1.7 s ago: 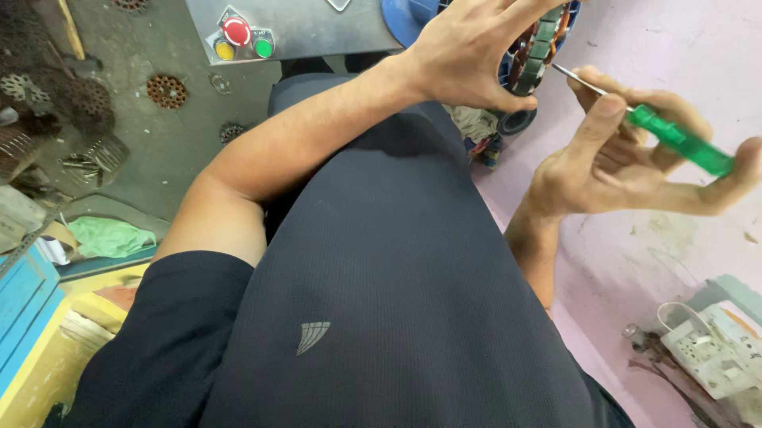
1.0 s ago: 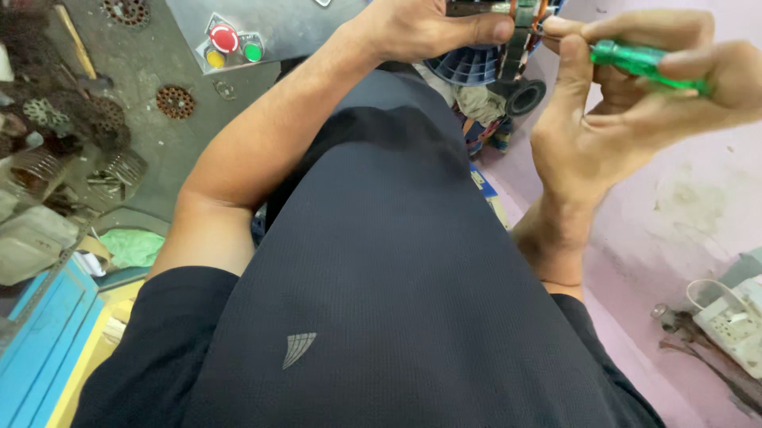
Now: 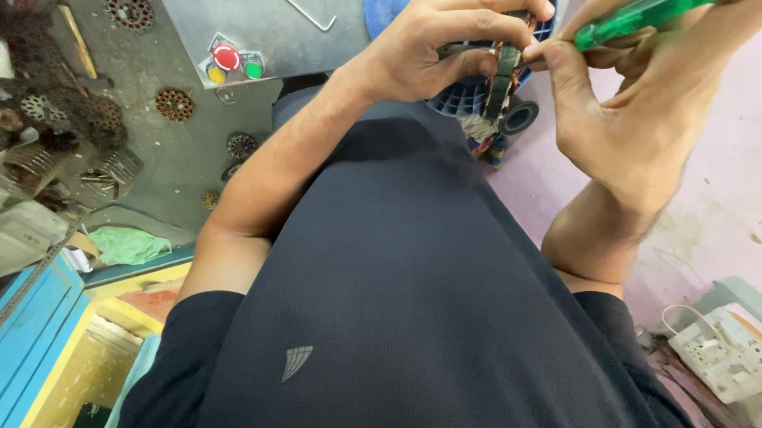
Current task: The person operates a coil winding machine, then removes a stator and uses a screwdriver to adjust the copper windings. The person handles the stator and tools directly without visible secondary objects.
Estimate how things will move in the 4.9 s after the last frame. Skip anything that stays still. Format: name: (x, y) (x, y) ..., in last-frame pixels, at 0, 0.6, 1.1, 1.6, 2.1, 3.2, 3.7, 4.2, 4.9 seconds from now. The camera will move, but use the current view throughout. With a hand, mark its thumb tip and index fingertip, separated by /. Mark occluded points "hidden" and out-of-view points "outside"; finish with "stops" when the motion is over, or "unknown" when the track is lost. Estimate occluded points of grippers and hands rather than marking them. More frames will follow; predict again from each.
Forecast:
green-handled screwdriver: (619, 25) (755, 132) (545, 8) outside (572, 14) (501, 187) (503, 185) (514, 156) (499, 132)
copper-wound stator with shaft: (506, 59) (501, 62) (501, 62) (501, 62) (501, 62) (501, 62) (501, 62) (480, 78) (493, 79)
small white insulation piece: hidden hidden hidden hidden hidden (470, 177) (468, 163) (484, 111) (478, 90)
left hand: (502, 68)/(523, 37) (460, 50)/outside (386, 68)/(383, 50) (429, 64)/(429, 50) (543, 77)/(550, 67) (465, 182)/(468, 173) (458, 167)/(459, 157) (458, 105)/(478, 42) (462, 92)/(480, 63)
right hand: (572, 60)/(660, 15) (594, 92)/(641, 87) (531, 1)/outside outside (564, 12)/outside (478, 174)/(492, 170) (471, 158)/(482, 157) (486, 116)/(499, 113) (489, 104)/(483, 93)

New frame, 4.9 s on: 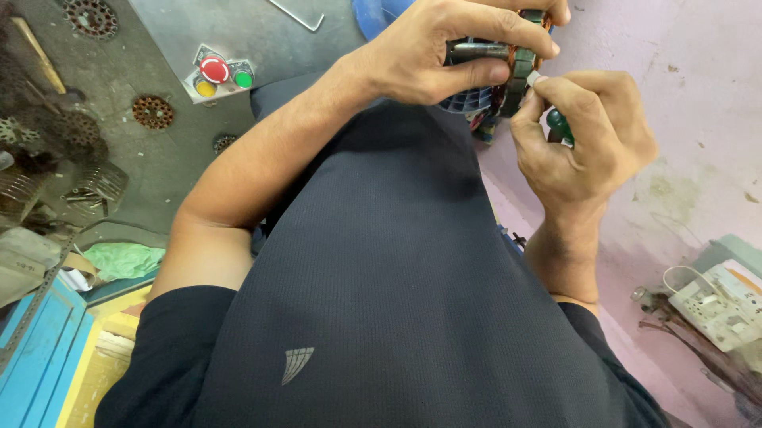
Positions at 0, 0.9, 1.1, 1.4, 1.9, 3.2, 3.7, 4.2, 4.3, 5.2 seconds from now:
green-handled screwdriver: (558, 124) (540, 98) (570, 82) (597, 76) (590, 51) (663, 50) (647, 88) (648, 100) (649, 102) (661, 116)
copper-wound stator with shaft: (524, 59) (526, 52) (521, 61) (520, 58) (516, 58) (525, 43) (520, 46) (522, 47) (523, 47) (513, 56)
left hand: (513, 81)/(539, 50) (505, 78)/(530, 49) (507, 82)/(533, 51) (506, 82)/(541, 35) (487, 108)/(547, 24) (494, 64)/(535, 15) (510, 51)/(527, 41) unknown
right hand: (543, 93)/(544, 82) (527, 85)/(530, 70) (535, 83)/(538, 66) (538, 94)/(554, 71) (533, 86)/(546, 64) (687, 52)/(744, 25) (583, 71)/(743, 99) (586, 73)/(697, 94) (578, 74)/(692, 99) (616, 95)/(673, 96)

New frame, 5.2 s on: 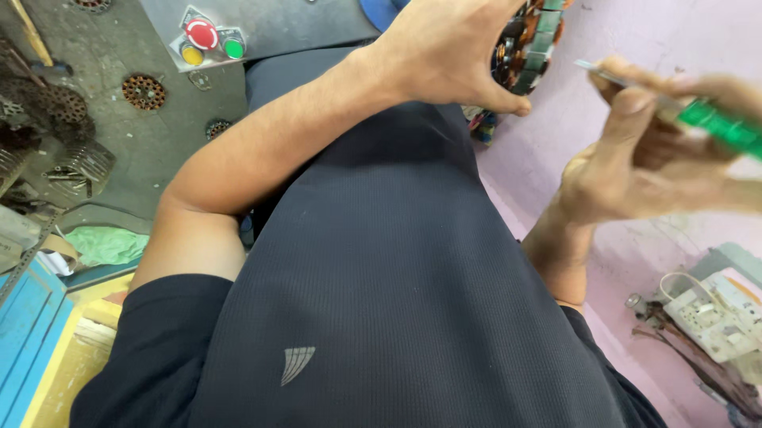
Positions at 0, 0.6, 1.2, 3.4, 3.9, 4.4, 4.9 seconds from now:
green-handled screwdriver: (697, 113) (657, 83) (643, 99) (595, 148) (618, 154) (631, 168) (586, 156)
copper-wound stator with shaft: (531, 42) (549, 45) (546, 50) (526, 33) (526, 33) (526, 33) (537, 39)
left hand: (520, 107)/(539, 3) (527, 89)/(532, 32) (528, 80)/(539, 27) unknown
right hand: (647, 87)/(713, 90) (607, 44)/(647, 47) (585, 77)/(602, 71) (569, 108)/(688, 181) (594, 113)/(728, 187) (606, 118)/(741, 198) (565, 114)/(642, 204)

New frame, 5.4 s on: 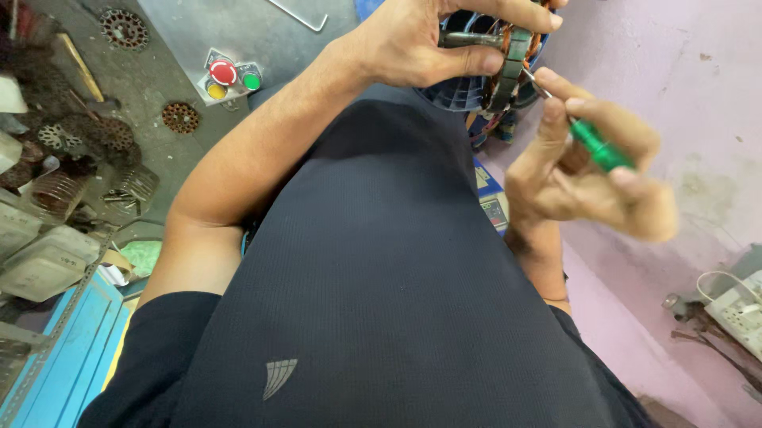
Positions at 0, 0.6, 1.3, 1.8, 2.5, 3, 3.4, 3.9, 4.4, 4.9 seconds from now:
green-handled screwdriver: (586, 134) (607, 71) (620, 10) (753, 70) outside outside outside (534, 174) (500, 170) (505, 165)
copper-wound stator with shaft: (513, 52) (500, 51) (495, 53) (492, 44) stops
small white insulation piece: hidden hidden hidden hidden hidden hidden outside (485, 122) (459, 157) (466, 132)
left hand: (503, 69)/(533, 26) (488, 60)/outside (482, 63)/outside (485, 46)/outside (473, 22)/outside (471, 22)/outside (485, 35)/(486, 7) (478, 135)/(477, 118) (451, 160)/(459, 155) (452, 133)/(453, 124)
right hand: (561, 92)/(620, 145) (570, 35)/(703, 61) (555, 33)/outside (666, 47)/(745, 30) outside outside outside (492, 118)/(504, 119) (476, 144)/(482, 150) (464, 125)/(482, 126)

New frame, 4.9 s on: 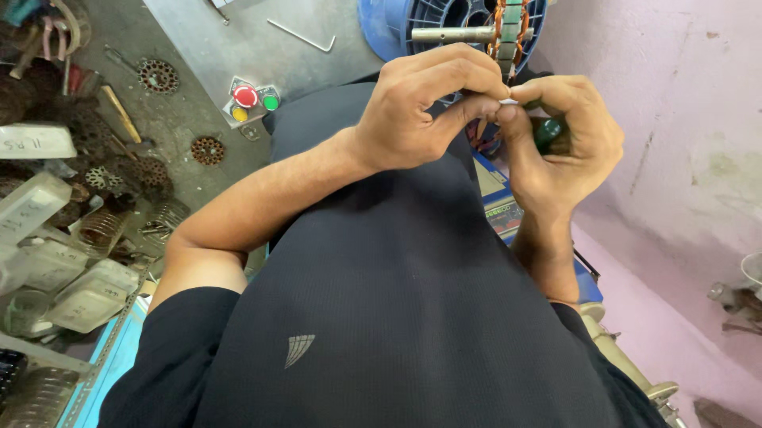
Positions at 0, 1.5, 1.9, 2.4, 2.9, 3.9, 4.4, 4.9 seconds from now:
green-handled screwdriver: (548, 132) (554, 65) (585, 40) (565, 20) (576, 25) (624, 54) (627, 60) (629, 43)
copper-wound stator with shaft: (510, 33) (503, 64) (507, 54) (497, 52) (500, 49) (505, 42) stops
small white insulation piece: (508, 102) (506, 67) (520, 60) (511, 61) hidden hidden hidden hidden
left hand: (496, 104)/(498, 92) (490, 60)/(508, 29) (488, 82)/(516, 12) (478, 92)/(510, 7) (482, 82)/(503, 10) (480, 40)/outside (488, 41)/outside unknown
right hand: (504, 99)/(523, 96) (519, 69)/(521, 52) (521, 61)/(533, 33) (515, 57)/(529, 40) (512, 49)/(529, 35) (557, 58)/(727, 59) (556, 60)/(720, 68) (591, 29)/(745, 18)

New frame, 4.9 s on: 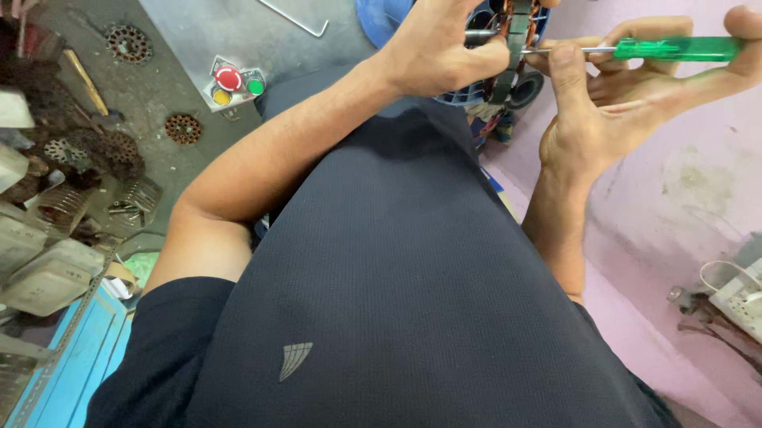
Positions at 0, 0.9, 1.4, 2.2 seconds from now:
green-handled screwdriver: (636, 49) (551, 52) (522, 33) outside
copper-wound stator with shaft: (504, 31) (481, 25) (478, 23) (480, 31)
right hand: (600, 32)/(749, 32) (512, 35)/(557, 31) (501, 38)/(506, 2) (642, 1)/outside

